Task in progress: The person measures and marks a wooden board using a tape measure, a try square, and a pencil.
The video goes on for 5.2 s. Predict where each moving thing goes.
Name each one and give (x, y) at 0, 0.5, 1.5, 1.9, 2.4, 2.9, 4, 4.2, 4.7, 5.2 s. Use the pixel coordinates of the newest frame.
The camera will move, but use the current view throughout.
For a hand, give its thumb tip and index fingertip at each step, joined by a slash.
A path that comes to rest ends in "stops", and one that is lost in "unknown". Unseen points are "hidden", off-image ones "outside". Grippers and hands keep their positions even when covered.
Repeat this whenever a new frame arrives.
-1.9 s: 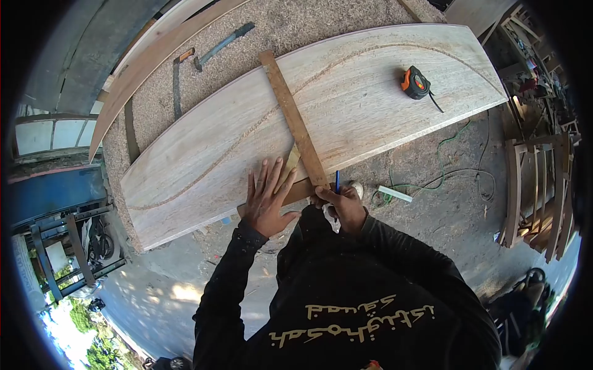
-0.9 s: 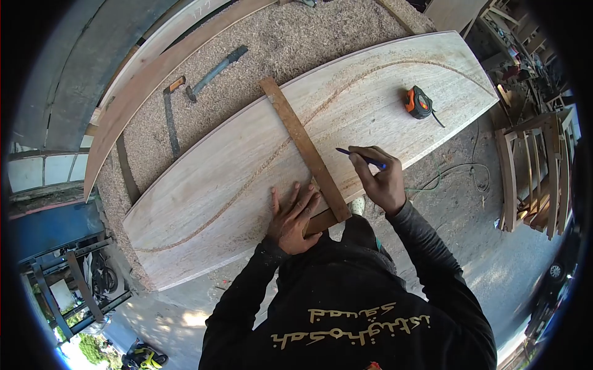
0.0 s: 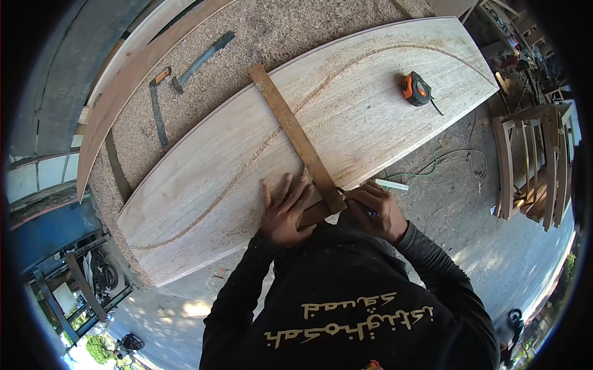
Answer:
wooden try square: (301, 144) (294, 167) (224, 302) (242, 336) (257, 345) (261, 348) (263, 349) (264, 343) (215, 252) (194, 171)
blue pen: (359, 203) (367, 197) (369, 200) (370, 203) (344, 192) (342, 194) (368, 216) (388, 241) (454, 143) (432, 101)
left hand: (313, 226)/(310, 188) (296, 243)/(300, 226) (284, 334)/(274, 326) (292, 352)/(282, 347) (301, 364)/(286, 362) (304, 366)/(289, 364) (309, 366)/(294, 363) (313, 365)/(301, 358) (278, 310)/(274, 314) (234, 217)/(221, 201)
right hand: (353, 205)/(351, 194) (362, 203)/(352, 194) (360, 203)/(352, 203) (361, 200)/(357, 202) (350, 191)/(342, 190) (347, 191)/(341, 191) (369, 215)/(357, 210) (384, 244)/(373, 238) (436, 145)/(447, 124) (419, 103)/(426, 73)

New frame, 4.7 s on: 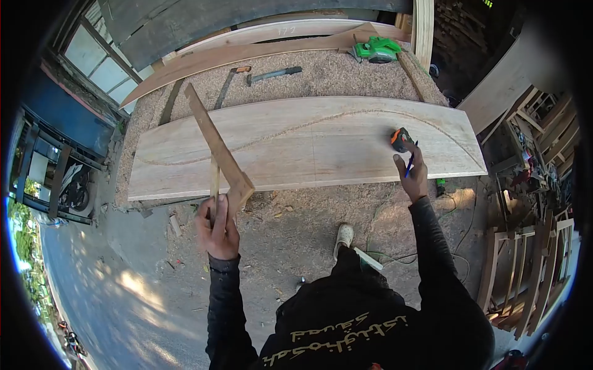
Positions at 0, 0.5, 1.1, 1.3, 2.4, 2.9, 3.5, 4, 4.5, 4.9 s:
wooden try square: (218, 148) (230, 126) stops
orange and black tape measure: (400, 140) (404, 138) (328, 185) (331, 193) (307, 170) (293, 183) (289, 182) (296, 166) (296, 166) (300, 163)
blue pen: (411, 159) (409, 146) (368, 182) (360, 181) (495, 167) (493, 161) (491, 155) (439, 158) (471, 164) (455, 157)
left hand: (224, 215)/(224, 197) (236, 162)/(237, 144) (337, 186)/(336, 177) (344, 201)/(340, 179) (315, 169)/(314, 169) (310, 172)/(306, 170) (302, 168)/(295, 169) stops
right hand: (396, 157)/(407, 143) (398, 143)/(410, 127) (356, 177)/(359, 173) (345, 187)/(347, 189) (485, 164)/(485, 168) (485, 168)/(484, 170) (484, 156)/(487, 159) (429, 157)/(425, 164) (469, 156)/(462, 162) (444, 156)/(442, 154)

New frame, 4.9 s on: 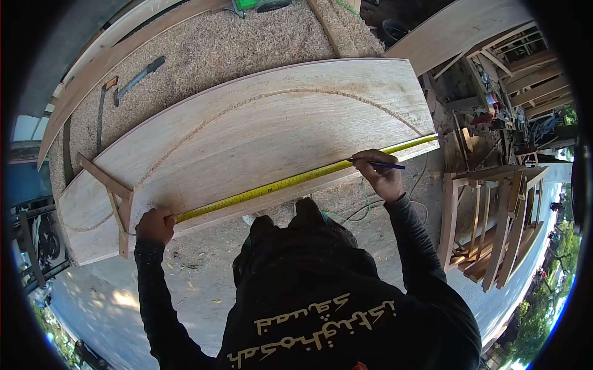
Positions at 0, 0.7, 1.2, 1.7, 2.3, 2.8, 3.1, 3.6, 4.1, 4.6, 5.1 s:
wooden try square: (106, 180) (106, 180) (106, 180) (106, 180) (106, 180) (106, 180) (106, 180) (110, 175) (319, 149) (321, 139) (320, 135)
orange and black tape measure: (167, 220) (164, 221) (165, 221) (165, 221) (169, 225) (91, 221) (89, 220) (94, 226) stops
blue pen: (377, 164) (382, 156) (363, 156) (362, 154) (396, 145) (359, 210) (336, 254) (335, 250) (357, 203) (353, 184) (352, 185)
left hand: (172, 218)/(169, 219) (174, 218)/(169, 218) (174, 218)/(169, 218) (174, 218)/(169, 218) (176, 225)/(174, 227) (91, 214)/(88, 216) (94, 209)/(83, 208) (125, 218)/(119, 213) (305, 219)/(298, 197) (310, 213)/(327, 172) (313, 211)/(327, 171)
right hand: (359, 163)/(357, 158) (365, 157)/(360, 153) (350, 161)/(347, 158) (350, 159)/(346, 157) (375, 143)/(372, 138) (337, 199)/(338, 190) (318, 243)/(320, 234) (318, 235)/(313, 224) (338, 203)/(332, 203) (339, 187)/(336, 191) (343, 188)/(338, 193)

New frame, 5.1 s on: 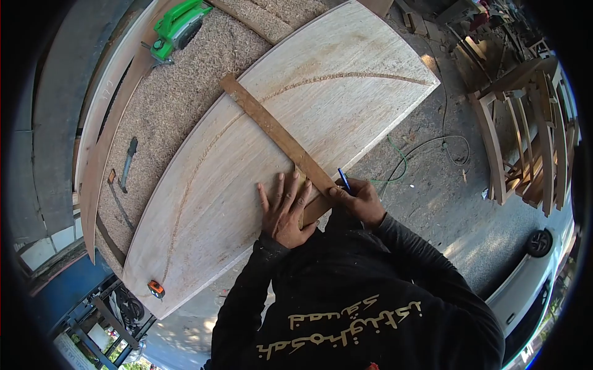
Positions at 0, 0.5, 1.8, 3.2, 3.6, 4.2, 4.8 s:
wooden try square: (288, 145) (286, 143) (290, 148) (265, 182) (269, 180) (253, 202) (246, 205)
blue pen: (345, 181) (301, 121) (359, 191) (381, 246) (372, 194) (366, 186) (369, 185)
left hand: (314, 222)/(309, 181) (314, 224)/(309, 183) (314, 224)/(309, 183) (269, 235)/(259, 221) (269, 235)/(262, 221) (270, 230)/(258, 226) (267, 229)/(253, 226)
right hand: (334, 191)/(334, 194) (298, 122)/(291, 110) (355, 195)/(351, 187) (364, 242)/(361, 237) (356, 195)/(350, 195) (353, 192)/(349, 190) (351, 192)/(348, 190)

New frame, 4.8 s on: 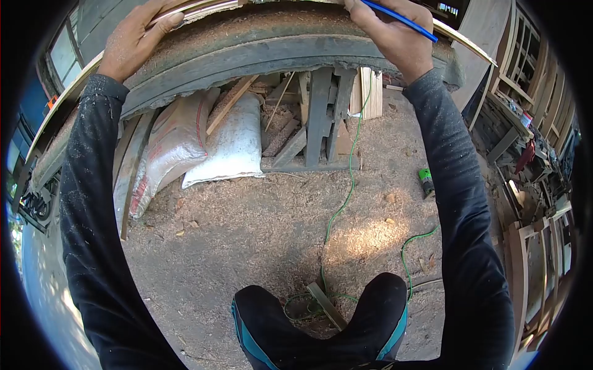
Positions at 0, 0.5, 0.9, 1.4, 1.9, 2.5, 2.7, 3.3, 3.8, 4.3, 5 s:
wooden try square: (196, 5) outside outside outside outside hidden hidden (72, 60) (86, 72) stops
orange and black tape measure: (51, 104) (51, 104) (51, 104) (51, 104) (51, 104) (51, 104) (51, 104) (51, 104) (49, 107) (29, 131) hidden
blue pen: (398, 18) (378, 21) (377, 22) (385, 21) outside hidden hidden hidden (45, 97) hidden hidden

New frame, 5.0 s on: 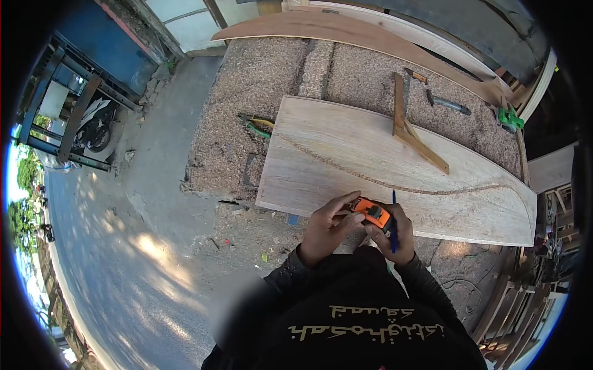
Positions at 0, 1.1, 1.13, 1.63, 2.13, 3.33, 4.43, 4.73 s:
wooden try square: (400, 111) (400, 111) (400, 111) (400, 111) (400, 111) (400, 111) (406, 106) (446, 144)
orange and black tape measure: (372, 213) (418, 230) (418, 229) (464, 225) (474, 222) (474, 222) (498, 214) (496, 215)
blue pen: (394, 222) (427, 229) (427, 229) (472, 225) (473, 230) (466, 221) (509, 225) (489, 241)
left hand: (359, 218)/(357, 194) (257, 181)/(254, 181) (257, 181)/(253, 181) (414, 229)/(413, 208) (445, 249)/(453, 223) (445, 241)/(448, 221) (400, 123)/(389, 127) (440, 167)/(442, 154)
right hand: (365, 232)/(379, 211) (415, 236)/(417, 221) (415, 235)/(417, 220) (460, 230)/(463, 220) (466, 224)/(463, 212) (455, 218)/(457, 206) (504, 216)/(508, 215) (485, 231)/(485, 227)

